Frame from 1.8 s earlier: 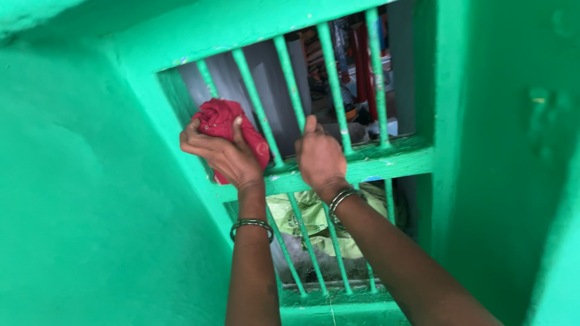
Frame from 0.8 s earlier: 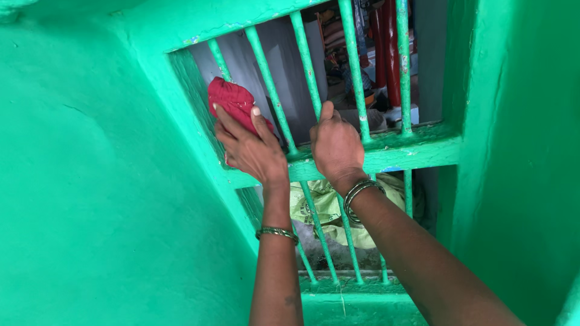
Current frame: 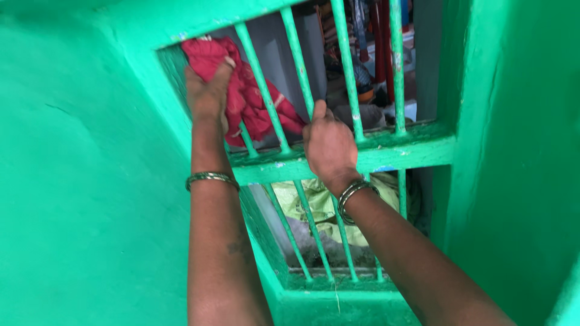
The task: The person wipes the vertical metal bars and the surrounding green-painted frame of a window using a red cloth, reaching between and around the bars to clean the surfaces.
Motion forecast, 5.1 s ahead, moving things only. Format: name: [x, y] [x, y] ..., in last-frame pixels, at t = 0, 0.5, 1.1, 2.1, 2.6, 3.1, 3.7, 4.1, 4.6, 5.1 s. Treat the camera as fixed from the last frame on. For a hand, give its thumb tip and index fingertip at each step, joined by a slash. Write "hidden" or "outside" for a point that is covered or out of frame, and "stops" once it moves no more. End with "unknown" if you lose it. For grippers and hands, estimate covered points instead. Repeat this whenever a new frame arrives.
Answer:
red cloth: [237, 91] [237, 115] [244, 138] [230, 91] [243, 58] [256, 72] [273, 110] [269, 118] [265, 109] [288, 49]
left hand: [231, 57]/[188, 62] [261, 124]/[228, 127] [247, 133]/[231, 141] [246, 97]/[213, 102] [259, 59]/[219, 69] [282, 72]/[245, 77] [294, 112]/[263, 115] [285, 119]/[260, 125] [279, 106]/[238, 107] [306, 39]/[270, 57]
right hand: [311, 124]/[319, 117] [310, 120]/[320, 112] [310, 121]/[321, 111] [310, 125]/[320, 116] [306, 120]/[321, 116] [305, 121]/[319, 118] [345, 123]/[347, 101] [383, 92]/[415, 59] [379, 94]/[408, 65] [375, 100]/[404, 68]

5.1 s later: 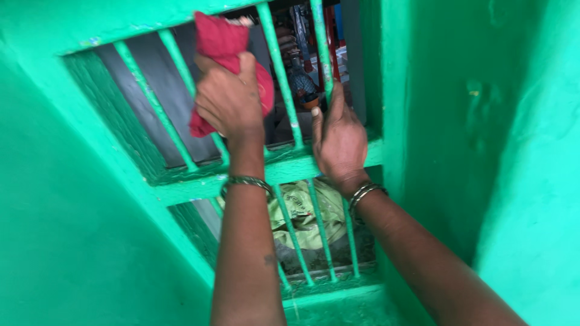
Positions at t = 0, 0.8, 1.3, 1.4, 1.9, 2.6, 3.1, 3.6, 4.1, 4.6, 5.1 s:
red cloth: [228, 62] [261, 114] [251, 111] [272, 63] [281, 61] [290, 92] [291, 105] [331, 30] [333, 91] [255, 168] [214, 228]
left hand: [247, 52]/[211, 70] [276, 120]/[245, 124] [274, 109]/[232, 113] [297, 66]/[254, 68] [300, 55]/[266, 68] [312, 101]/[272, 104] [311, 107]/[262, 103] [352, 34]/[306, 35] [343, 96]/[310, 91] [267, 173]/[223, 175] [221, 226]/[186, 237]
right hand: [316, 110]/[340, 80] [325, 112]/[349, 84] [327, 113]/[348, 83] [328, 115]/[347, 83] [325, 113]/[342, 76] [333, 118]/[344, 77] [343, 140]/[357, 103] [345, 176]/[348, 147] [350, 179]/[346, 143] [352, 191]/[347, 144] [282, 200]/[257, 157]

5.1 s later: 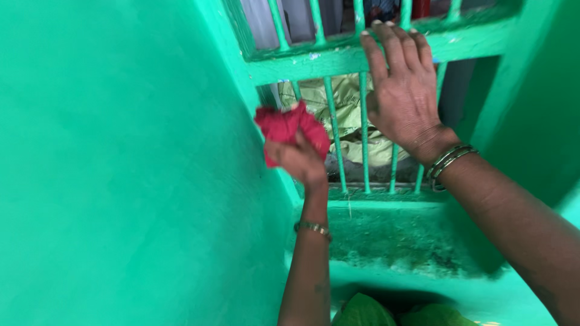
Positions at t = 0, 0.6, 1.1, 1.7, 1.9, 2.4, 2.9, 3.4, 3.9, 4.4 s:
red cloth: [292, 129] [307, 105] [316, 134] [324, 183] [321, 177] [300, 94] [315, 149] [322, 184] [330, 97] [331, 100]
left hand: [299, 127]/[266, 136] [324, 103]/[285, 103] [330, 145]/[294, 134] [338, 183]/[318, 182] [329, 176]/[314, 176] [316, 85]/[279, 91] [328, 145]/[301, 147] [333, 185]/[309, 185] [345, 108]/[315, 101] [343, 111]/[314, 102]
right hand: [378, 90]/[368, 32] [361, 122]/[362, 90] [377, 148]/[382, 134] [364, 159]/[362, 138] [367, 154]/[363, 138] [361, 151]/[363, 136] [363, 155]/[362, 134] [364, 160]/[361, 137] [369, 144]/[365, 133] [361, 160]/[361, 134]

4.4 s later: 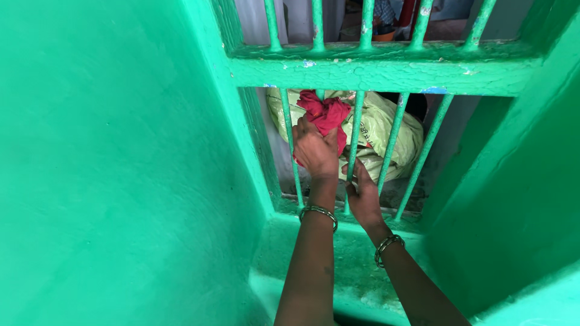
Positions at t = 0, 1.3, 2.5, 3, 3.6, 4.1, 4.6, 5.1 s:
red cloth: [324, 116] [319, 202] [342, 175] [364, 101] [342, 206] [396, 116] [384, 171] [371, 186]
left hand: [335, 129]/[304, 115] [330, 206]/[314, 201] [351, 177]/[336, 165] [372, 110]/[347, 96] [349, 215]/[335, 201] [421, 132]/[374, 115] [393, 183]/[370, 165] [375, 190]/[362, 181]
right hand: [348, 185]/[351, 157] [350, 186]/[350, 157] [467, 133]/[507, 40] [457, 134]/[503, 62] [456, 137]/[474, 125] [445, 142]/[488, 94] [452, 143]/[497, 87] [473, 130]/[501, 86]

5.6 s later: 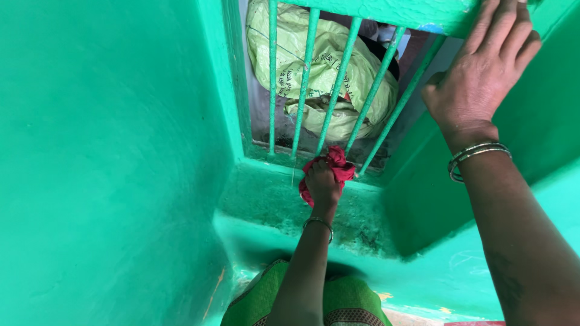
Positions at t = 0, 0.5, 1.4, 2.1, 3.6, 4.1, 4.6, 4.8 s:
red cloth: [332, 168] [409, 61] [368, 167] [340, 186] [270, 205] [401, 252] [340, 144] outside
left hand: [333, 175]/[325, 168] [444, 78]/[408, 57] [380, 171]/[374, 158] [353, 200]/[339, 182] [277, 205]/[255, 196] [411, 261]/[388, 248] [349, 154]/[329, 137] outside
right hand: [445, 85]/[499, 13] [453, 62]/[478, 12] [452, 59]/[484, 21] unknown

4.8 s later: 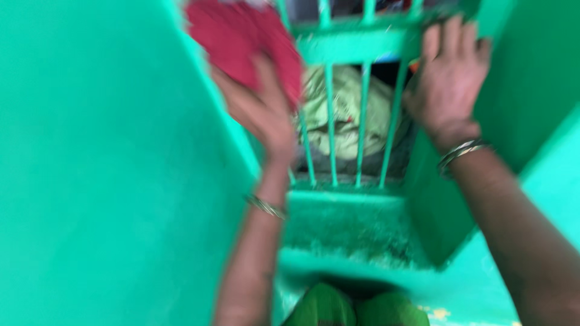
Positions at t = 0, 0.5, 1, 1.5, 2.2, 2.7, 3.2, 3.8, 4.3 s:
red cloth: [245, 45] outside outside outside outside outside outside outside outside
left hand: [261, 58]/[205, 56] outside outside outside outside outside outside outside outside
right hand: [412, 93]/[438, 28] [415, 80]/[433, 36] [377, 3]/outside outside outside outside outside outside outside

